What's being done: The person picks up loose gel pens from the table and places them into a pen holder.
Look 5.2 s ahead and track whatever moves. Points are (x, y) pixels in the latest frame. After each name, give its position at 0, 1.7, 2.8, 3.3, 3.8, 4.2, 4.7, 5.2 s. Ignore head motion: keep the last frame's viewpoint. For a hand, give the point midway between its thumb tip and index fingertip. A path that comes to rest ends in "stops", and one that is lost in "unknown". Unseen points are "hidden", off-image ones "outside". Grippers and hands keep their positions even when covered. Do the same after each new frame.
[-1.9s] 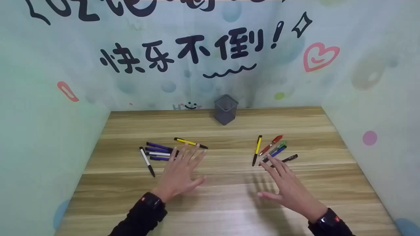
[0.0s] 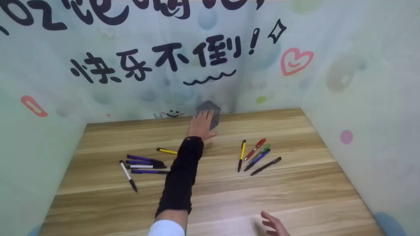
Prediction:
gray mesh pen holder: (209, 114) (214, 171) (210, 185) (210, 185) (214, 184) stops
left hand: (213, 117) (209, 173) (203, 189) (203, 180) (212, 179) stops

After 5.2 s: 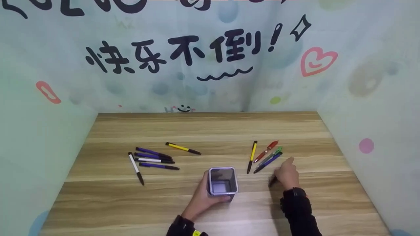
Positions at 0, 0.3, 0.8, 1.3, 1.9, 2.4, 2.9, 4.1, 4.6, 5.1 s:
gray mesh pen holder: (222, 184) (223, 184) (223, 183) (222, 179) (222, 172) stops
black gel pen: (276, 176) (277, 176) (266, 170) (244, 148) (234, 149) (228, 158) (228, 162) (227, 159) stops
left hand: (221, 178) (222, 179) (222, 178) (221, 174) (221, 168) stops
right hand: (283, 160) (281, 163) (271, 152) (250, 135) (238, 138) (230, 147) (229, 149) (273, 143) (270, 153) (271, 153)

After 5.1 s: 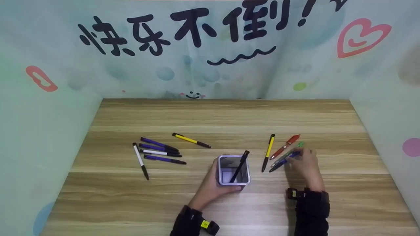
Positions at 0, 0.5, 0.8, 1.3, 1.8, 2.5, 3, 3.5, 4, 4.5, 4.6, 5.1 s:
blue pen with black grip: (285, 161) (289, 166) (296, 168) (298, 166) (292, 152) (253, 156) (240, 168) stops
right hand: (291, 149) (291, 151) (294, 151) (298, 150) (297, 133) (261, 141) (240, 153) (238, 156) (237, 153) (245, 147) (249, 145) (266, 140)

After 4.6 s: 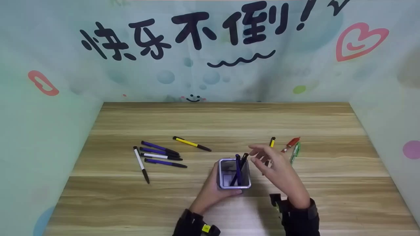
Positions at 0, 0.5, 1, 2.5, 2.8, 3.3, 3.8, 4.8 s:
right hand: (250, 148) (267, 143) (272, 145) (282, 146) (285, 151) (291, 152) (290, 151) (291, 136)

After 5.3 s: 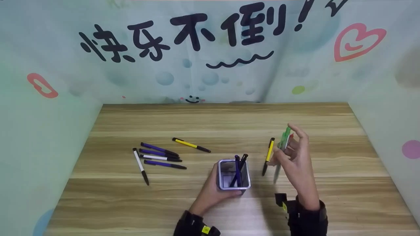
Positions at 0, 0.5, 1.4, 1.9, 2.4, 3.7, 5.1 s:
green gel pen: (282, 153) (277, 162) (238, 168) (228, 173) (228, 173) (226, 166) (226, 166)
right hand: (281, 132) (277, 135) (242, 152) (224, 166) (222, 166) (261, 138) (269, 152)

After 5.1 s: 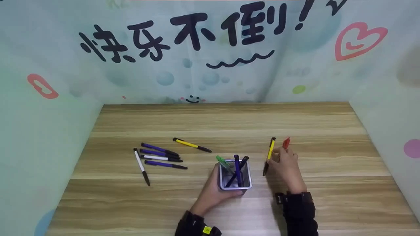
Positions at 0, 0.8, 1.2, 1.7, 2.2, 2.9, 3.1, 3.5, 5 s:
red gel pen: (285, 147) (280, 152) (283, 148) (287, 140) (278, 144) (243, 161) (236, 170) (230, 177) (225, 184)
right hand: (270, 152) (278, 151) (284, 142) (287, 134) (276, 137) (239, 156) (234, 164) (228, 175) (265, 151)

